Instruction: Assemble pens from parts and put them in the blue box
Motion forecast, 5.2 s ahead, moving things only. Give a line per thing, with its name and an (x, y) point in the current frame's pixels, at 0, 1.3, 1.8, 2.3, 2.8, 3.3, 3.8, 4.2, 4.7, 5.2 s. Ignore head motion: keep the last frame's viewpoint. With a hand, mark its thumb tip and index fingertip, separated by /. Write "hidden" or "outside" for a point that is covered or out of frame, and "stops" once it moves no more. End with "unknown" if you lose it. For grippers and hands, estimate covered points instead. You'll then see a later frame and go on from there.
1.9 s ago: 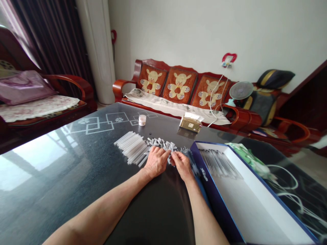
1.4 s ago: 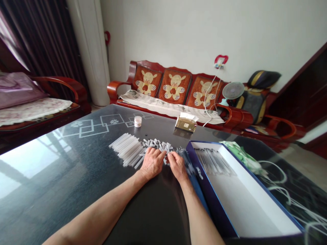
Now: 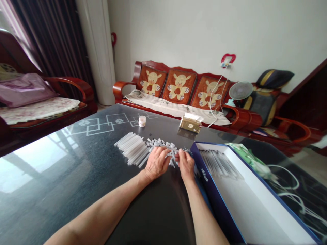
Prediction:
translucent pen barrel: (169, 153) (157, 143) (161, 148) (166, 150) (168, 153) (167, 154) (167, 155) (167, 158) (168, 151) (221, 163)
frosted pen cap: hidden hidden hidden (176, 151) (173, 152) (171, 155) (170, 156) (170, 158) (171, 151) hidden
left hand: (169, 156)/(171, 151) (159, 146)/(159, 144) (162, 150)/(162, 148) (166, 154)/(166, 152) (167, 156)/(167, 156) (166, 156)/(165, 161) (166, 157)/(164, 161) (165, 158)/(164, 162) (165, 154)/(167, 150) (162, 154)/(167, 147)
right hand: (180, 150)/(176, 154) (170, 157)/(166, 154) (170, 161)/(170, 160) (177, 153)/(175, 151) (175, 153)/(171, 151) (173, 152)/(173, 151) (171, 153)/(172, 153) (170, 153)/(172, 155) (170, 154)/(168, 153) (222, 164)/(220, 165)

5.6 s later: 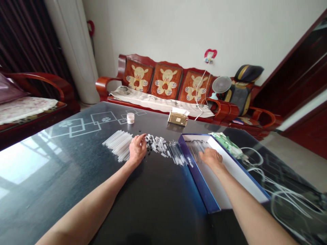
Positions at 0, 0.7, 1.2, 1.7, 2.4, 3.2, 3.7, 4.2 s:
translucent pen barrel: hidden hidden (137, 151) (157, 155) (160, 148) (156, 148) (159, 148) hidden
left hand: (144, 139)/(146, 135) (138, 154)/(138, 154) (138, 158)/(141, 152) (157, 153)/(155, 155) (157, 152)/(162, 147) (159, 152)/(160, 150) (160, 151)/(160, 149) (157, 151)/(157, 151)
right hand: (201, 152)/(203, 154) (159, 161)/(157, 162) (160, 160)/(158, 161) (160, 159)/(158, 156) (175, 155)/(173, 153) (175, 155)/(175, 158) (170, 152)/(171, 147) (184, 149)/(179, 150)

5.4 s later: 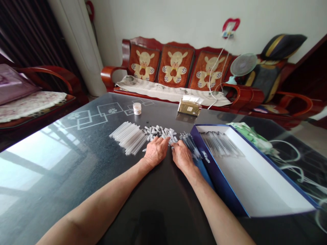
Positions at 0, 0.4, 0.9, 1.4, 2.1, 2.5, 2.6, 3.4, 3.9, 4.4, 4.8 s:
translucent pen barrel: (168, 140) (171, 133) (165, 131) (156, 127) (169, 137) (170, 139) (170, 139) (170, 138) (173, 139) stops
left hand: (167, 144)/(170, 138) (170, 136)/(173, 132) (165, 133)/(165, 131) (155, 127)/(156, 127) (169, 140)/(171, 139) (170, 142)/(172, 141) (170, 142)/(172, 140) (170, 140)/(170, 139) (173, 143)/(173, 141) stops
right hand: (174, 148)/(170, 146) (180, 138)/(180, 136) (175, 144)/(172, 142) (164, 146)/(159, 144) (177, 139)/(177, 136) (174, 140)/(174, 137) (174, 140)/(173, 138) (174, 140)/(173, 138) (178, 139)/(175, 144) stops

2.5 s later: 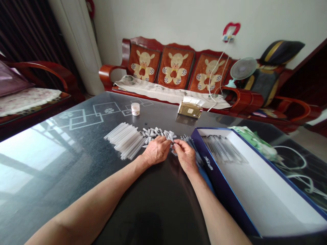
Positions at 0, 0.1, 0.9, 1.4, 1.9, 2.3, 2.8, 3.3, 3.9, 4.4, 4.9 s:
translucent pen barrel: (169, 142) (169, 143) (170, 142) (173, 143) (173, 143) (173, 143) (172, 144) (164, 131) (162, 132) (171, 138) (171, 142)
left hand: (169, 146)/(171, 144) (169, 146)/(172, 144) (170, 144)/(170, 142) (173, 148)/(173, 145) (172, 147)/(172, 145) (172, 147)/(172, 145) (172, 148)/(172, 146) (167, 135)/(165, 141) (164, 133)/(166, 129) (170, 143)/(173, 139) (171, 145)/(169, 149)
right hand: (174, 144)/(174, 141) (174, 144)/(173, 141) (174, 144)/(173, 142) (178, 143)/(175, 149) (177, 144)/(175, 150) (177, 144)/(174, 149) (177, 144)/(175, 151) (184, 139)/(180, 145) (173, 152)/(171, 151) (182, 140)/(182, 138) (180, 141)/(180, 140)

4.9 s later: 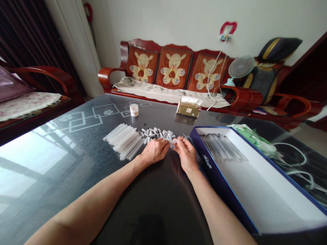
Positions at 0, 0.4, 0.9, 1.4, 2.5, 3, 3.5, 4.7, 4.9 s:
translucent pen barrel: hidden hidden hidden hidden hidden hidden (143, 158) (165, 144) (165, 145)
left hand: (169, 145)/(168, 149) (169, 146)/(165, 151) (168, 147)/(164, 150) (170, 147)/(172, 139) (147, 124)/(150, 122) (141, 147)/(137, 149) (141, 153)/(144, 155) (166, 150)/(168, 144) (167, 150)/(168, 146)
right hand: (177, 140)/(178, 139) (173, 142)/(173, 141) (173, 142)/(173, 142) (178, 147)/(174, 145) (218, 139)/(215, 135) (166, 154)/(161, 152) (165, 154)/(161, 152) (183, 150)/(184, 148) (183, 150)/(183, 150)

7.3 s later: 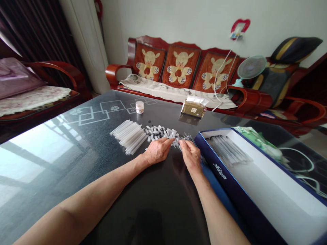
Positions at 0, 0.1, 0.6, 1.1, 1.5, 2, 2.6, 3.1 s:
translucent pen barrel: (171, 140) (168, 135) (150, 123) (158, 129) (169, 140) (170, 142) stops
left hand: (170, 145)/(174, 139) (166, 141)/(170, 133) (150, 127)/(151, 120) (158, 132)/(160, 128) (169, 143)/(171, 141) (169, 145)/(172, 143) stops
right hand: (182, 141)/(180, 141) (180, 143)/(176, 141) (168, 148)/(163, 146) (163, 146)/(163, 146) (174, 144)/(175, 142) (174, 145)/(175, 142) (172, 146)/(173, 143) (175, 141)/(172, 147)

